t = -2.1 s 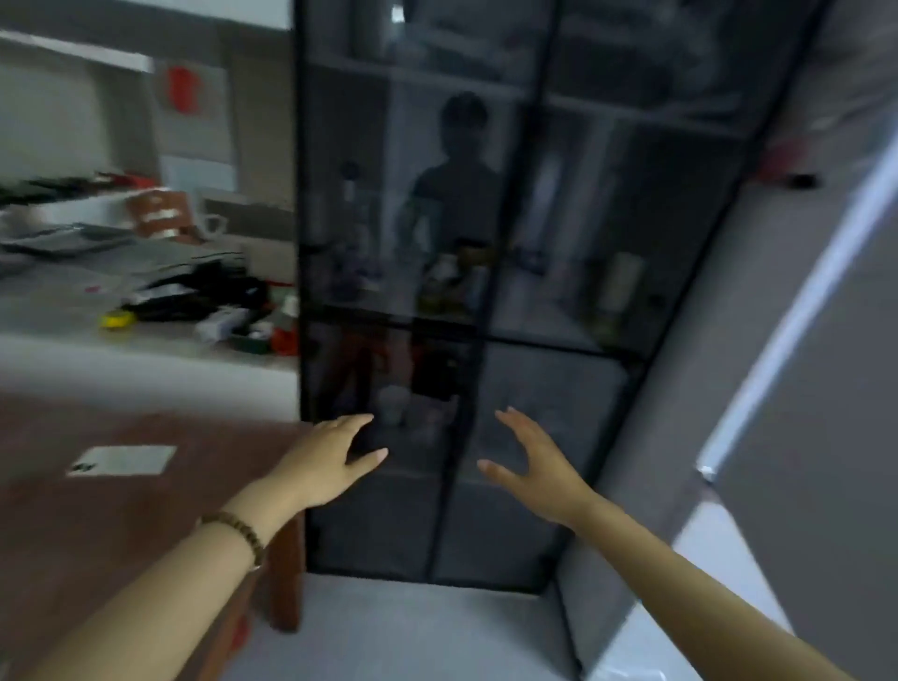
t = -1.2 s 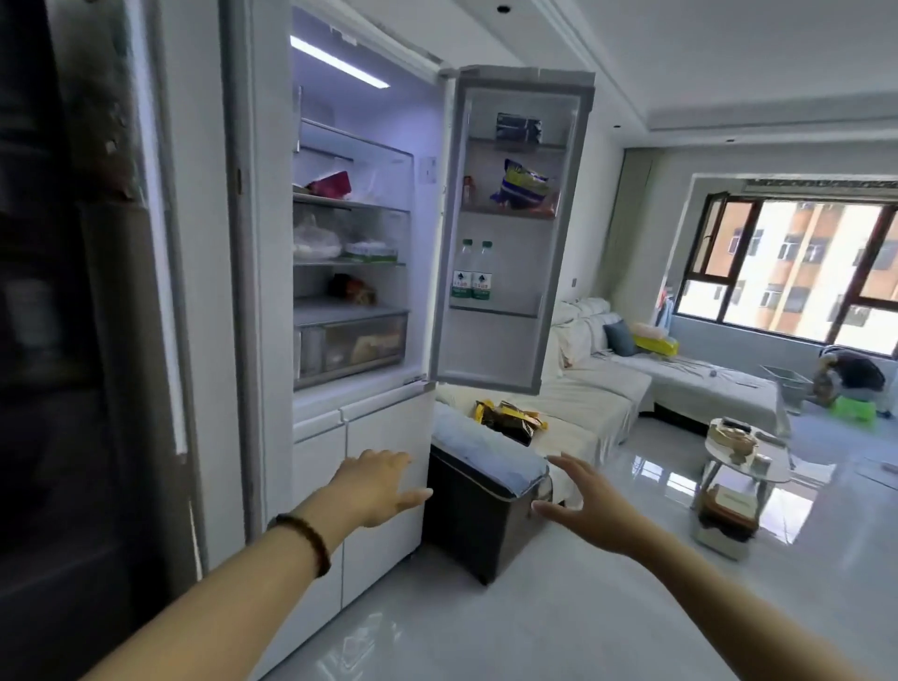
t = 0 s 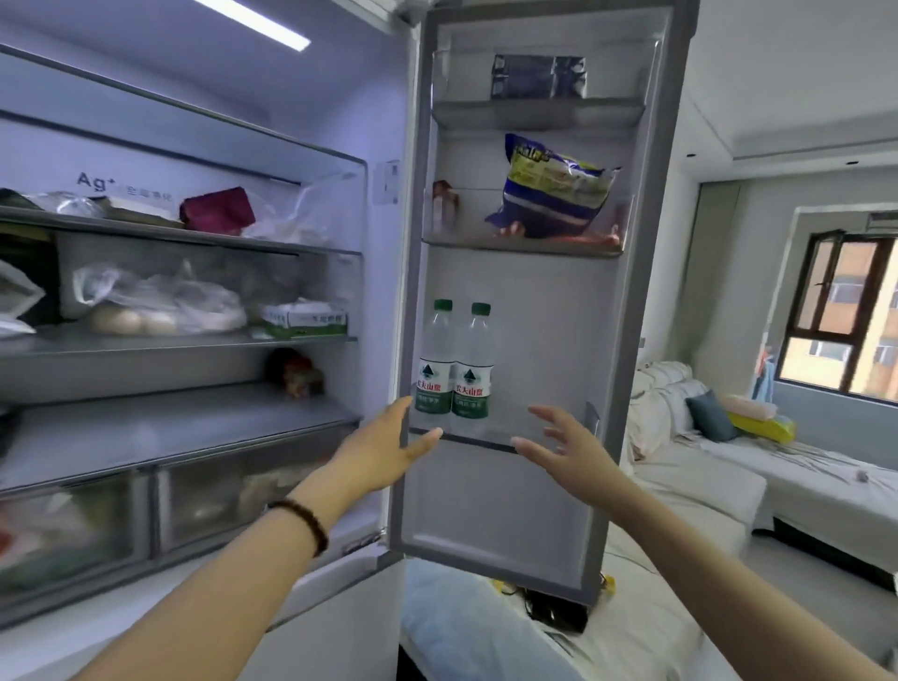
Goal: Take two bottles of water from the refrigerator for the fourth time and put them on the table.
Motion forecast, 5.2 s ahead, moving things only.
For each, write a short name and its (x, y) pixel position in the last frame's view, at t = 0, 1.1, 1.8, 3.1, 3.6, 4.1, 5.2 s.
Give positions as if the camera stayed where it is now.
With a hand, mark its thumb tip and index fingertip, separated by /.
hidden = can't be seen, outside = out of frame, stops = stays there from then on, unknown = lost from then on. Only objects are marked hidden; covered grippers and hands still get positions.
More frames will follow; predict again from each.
green-capped water bottle: (436, 365) (435, 360) (391, 319) hidden hidden hidden hidden
green-capped water bottle: (474, 369) (475, 367) (443, 319) hidden hidden hidden hidden
left hand: (445, 429)/(417, 388) (450, 340)/(438, 318) (415, 299)/(391, 277) unknown
right hand: (510, 439)/(523, 404) (456, 348)/(479, 328) (429, 301)/(439, 265) unknown

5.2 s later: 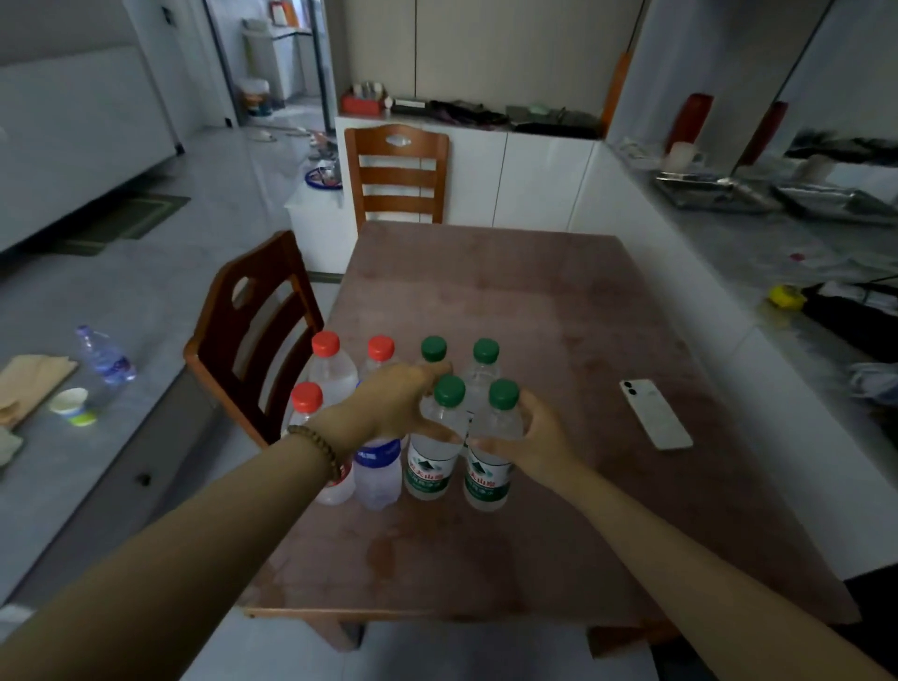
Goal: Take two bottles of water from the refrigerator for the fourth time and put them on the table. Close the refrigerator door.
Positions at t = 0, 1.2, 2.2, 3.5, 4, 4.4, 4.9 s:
green-capped water bottle: (436, 442) (427, 443) (358, 440) hidden hidden hidden hidden
green-capped water bottle: (492, 448) (475, 446) (417, 462) hidden hidden hidden hidden
left hand: (459, 436)/(448, 386) (442, 424)/(437, 399) outside unknown
right hand: (471, 440)/(490, 392) (456, 444)/(469, 395) unknown

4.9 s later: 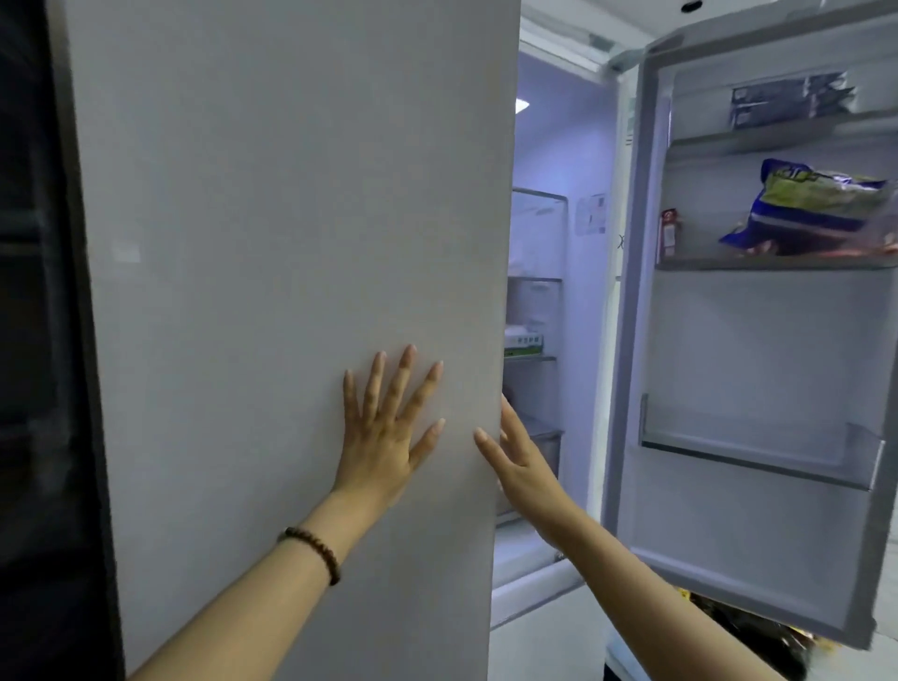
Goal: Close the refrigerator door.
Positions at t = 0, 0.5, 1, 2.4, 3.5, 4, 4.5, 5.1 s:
white left refrigerator door: (302, 323) (307, 327) (316, 327) (515, 321) stops
white right refrigerator door with shelves: (765, 316) (765, 316) (765, 316) (765, 316) (854, 351) (752, 345) (616, 328) (545, 317)
left hand: (437, 417)/(430, 363) (435, 393)/(425, 347) (423, 386)/(409, 343) (838, 500)/(747, 454) outside/(853, 458) outside/(813, 418) (685, 439)/(624, 397) (518, 416)/(503, 374)
right hand: (476, 434)/(489, 388) (454, 406)/(460, 374) (439, 400)/(444, 370) outside/(889, 422) outside (897, 470)/(846, 418) (688, 470)/(682, 414) (533, 443)/(523, 405)

